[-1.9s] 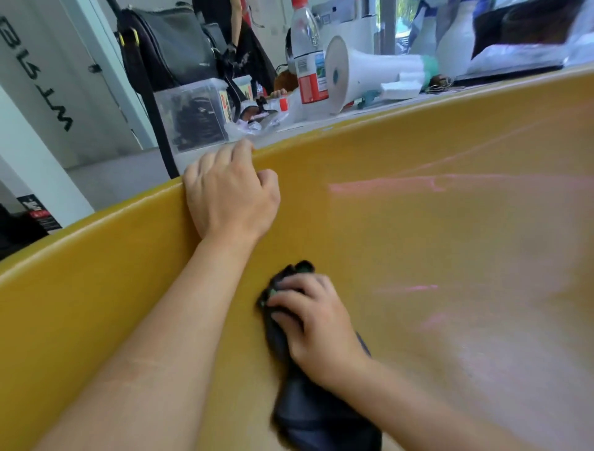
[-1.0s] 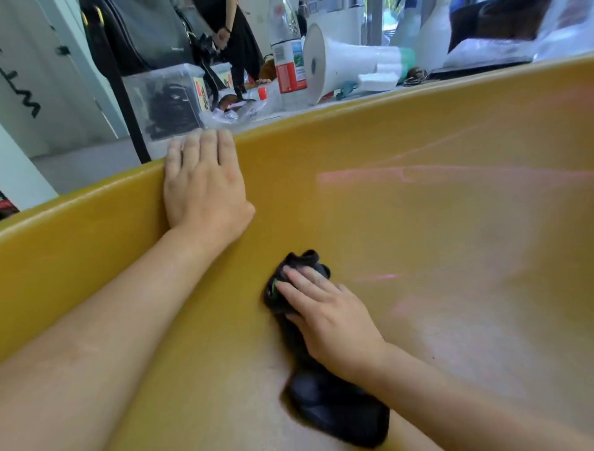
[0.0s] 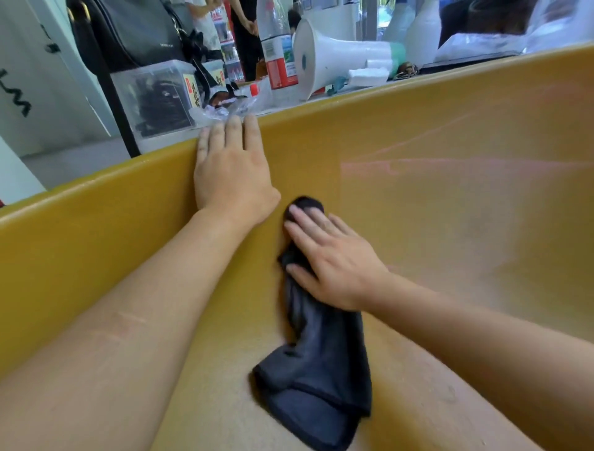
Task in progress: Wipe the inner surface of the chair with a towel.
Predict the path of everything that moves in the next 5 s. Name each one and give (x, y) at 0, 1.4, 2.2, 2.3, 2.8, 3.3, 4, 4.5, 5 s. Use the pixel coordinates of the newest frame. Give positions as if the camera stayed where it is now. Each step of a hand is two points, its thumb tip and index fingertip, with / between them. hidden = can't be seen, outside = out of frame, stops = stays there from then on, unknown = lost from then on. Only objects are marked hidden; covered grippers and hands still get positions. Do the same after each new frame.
green and dark gray towel: (323, 339) (353, 431) (424, 367) (460, 317) (346, 308) (394, 309) (368, 289) (455, 353) (477, 357)
left hand: (262, 178)/(248, 105) (308, 322)/(330, 314) (398, 347)/(405, 316) (499, 365)/(472, 322) (321, 319)/(337, 268) (381, 319)/(392, 255) (356, 250)/(357, 217) (487, 333)/(498, 291) (488, 297)/(512, 266)
right hand: (286, 262)/(289, 218) (337, 406)/(333, 324) (433, 314)/(429, 281) (481, 312)/(483, 274) (489, 336)/(463, 305) (493, 328)/(465, 302) (503, 330)/(472, 298) (515, 305)/(506, 268) (574, 321)/(550, 276)

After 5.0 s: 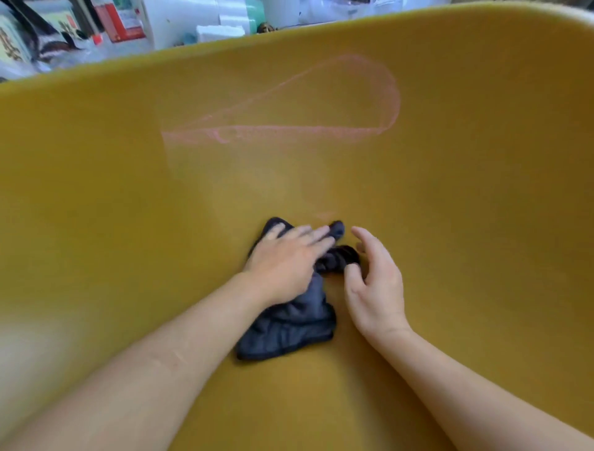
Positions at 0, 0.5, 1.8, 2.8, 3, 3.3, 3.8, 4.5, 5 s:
green and dark gray towel: (297, 305) (273, 271) (281, 434) (187, 265) (177, 174) (173, 232) (193, 202) (228, 251) (247, 208)
left hand: (308, 253)/(330, 224) (224, 303)/(220, 267) (212, 317)/(219, 281) (111, 104)/(101, 43) (110, 98)/(103, 42) (109, 106)/(111, 45) (120, 106)/(114, 46) (168, 89)/(173, 33) (187, 103)/(179, 39)
right hand: (355, 265)/(350, 230) (276, 264)/(275, 223) (227, 393)/(226, 357) (153, 218)/(153, 194) (174, 108)/(174, 86) (148, 171)/(134, 157) (172, 138)/(163, 126) (217, 212)/(200, 201) (218, 139)/(208, 140)

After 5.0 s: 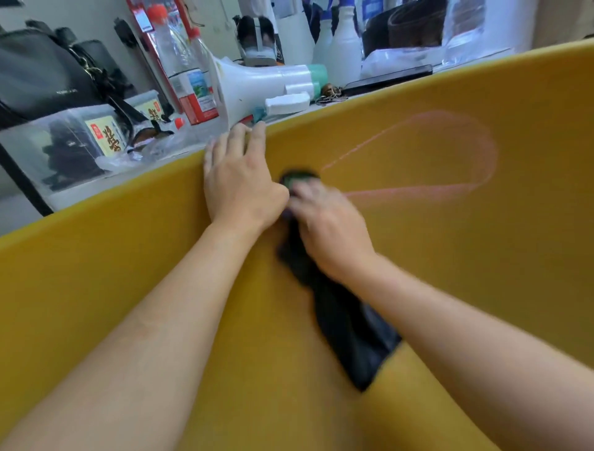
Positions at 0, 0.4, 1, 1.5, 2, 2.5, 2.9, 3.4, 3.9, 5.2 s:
green and dark gray towel: (329, 290) (332, 274) (355, 241) (360, 303) (361, 311) (368, 207) (375, 216) (408, 214) (430, 215) (463, 320)
left hand: (266, 184)/(257, 124) (263, 182)/(256, 123) (275, 167)/(279, 115) (286, 164)/(281, 118) (324, 145)/(306, 106) (322, 149)/(309, 105) (327, 160)/(311, 101) (323, 162)/(310, 102) (332, 161)/(314, 99) (406, 227)/(412, 168)
right hand: (296, 218)/(284, 216) (305, 202)/(293, 198) (313, 215)/(302, 204) (316, 277)/(303, 264) (336, 257)/(319, 238) (357, 133)/(346, 113) (365, 149)/(353, 127) (395, 162)/(388, 133) (410, 195)/(403, 158) (426, 274)/(402, 252)

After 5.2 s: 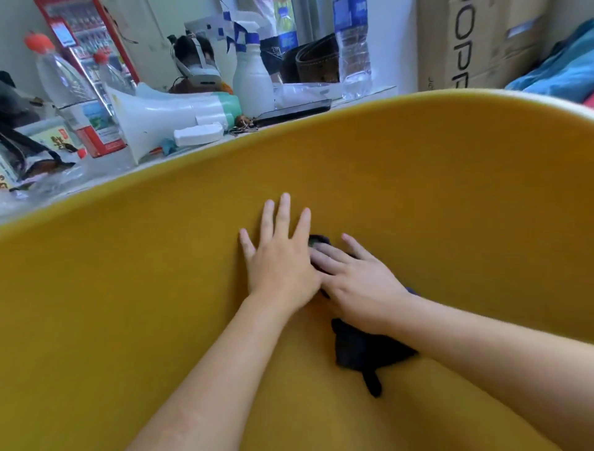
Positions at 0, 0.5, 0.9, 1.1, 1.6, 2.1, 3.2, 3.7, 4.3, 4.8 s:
green and dark gray towel: (362, 337) (384, 292) (386, 305) (407, 210) (393, 375) (276, 352) outside outside outside outside
left hand: (305, 254)/(306, 198) (323, 296)/(321, 250) (334, 298)/(325, 257) (355, 292)/(348, 249) (382, 330)/(381, 316) (217, 296)/(224, 318) outside outside (240, 449)/outside outside
right hand: (328, 297)/(310, 276) (358, 241)/(344, 218) (360, 264)/(344, 256) (398, 154)/(386, 139) (374, 250)/(354, 268) (316, 173)/(349, 231) outside outside/(358, 407) outside outside

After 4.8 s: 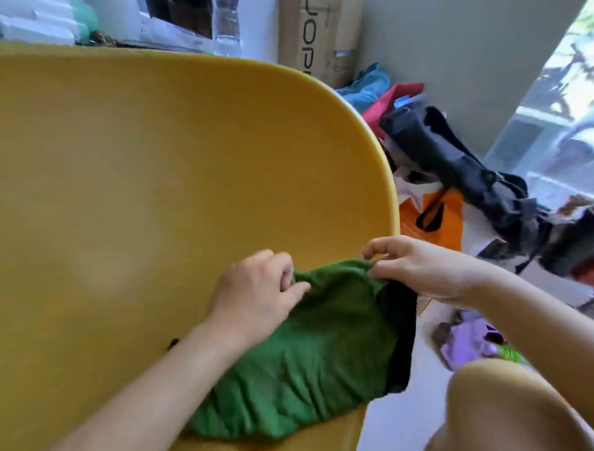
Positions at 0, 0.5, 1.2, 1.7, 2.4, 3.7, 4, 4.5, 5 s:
green and dark gray towel: (306, 353) (316, 326) (367, 265) (378, 252) (373, 262) (369, 193) (364, 173) (337, 131) (275, 105)
left hand: (308, 281)/(287, 282) (391, 302)/(360, 246) (430, 261)/(408, 217) (368, 251)/(388, 229) (380, 299)/(368, 263) (412, 176)/(407, 171) (404, 138)/(392, 143) (365, 84)/(356, 91) (295, 50)/(289, 55)
right hand: (360, 275)/(354, 276) (376, 197)/(383, 195) (408, 219)/(408, 202) (402, 226)/(399, 201) (376, 280)/(370, 272) (392, 203)/(397, 210) (377, 192)/(391, 206) (357, 141)/(365, 142) (306, 74)/(311, 83)

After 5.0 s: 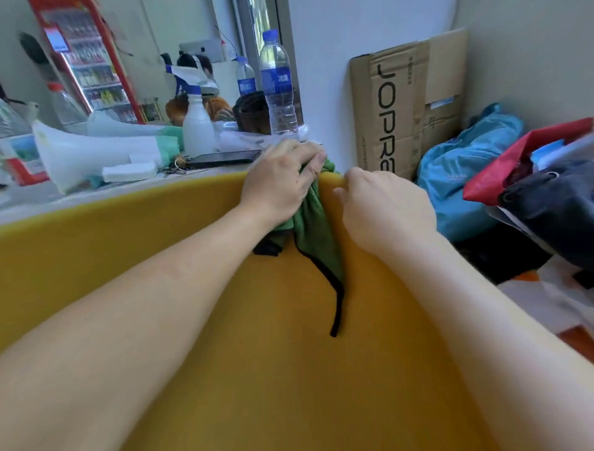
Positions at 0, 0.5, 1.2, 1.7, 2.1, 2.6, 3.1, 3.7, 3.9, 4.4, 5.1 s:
green and dark gray towel: (304, 219) (232, 224) (16, 283) (100, 267) outside outside outside outside outside hidden hidden
left hand: (322, 153)/(323, 155) (227, 167)/(231, 156) outside (128, 239)/(122, 203) outside outside outside outside unknown
right hand: (336, 181)/(351, 186) (259, 189)/(269, 189) (152, 200)/(158, 183) (147, 207)/(155, 183) (145, 208)/(156, 183) outside outside outside outside unknown

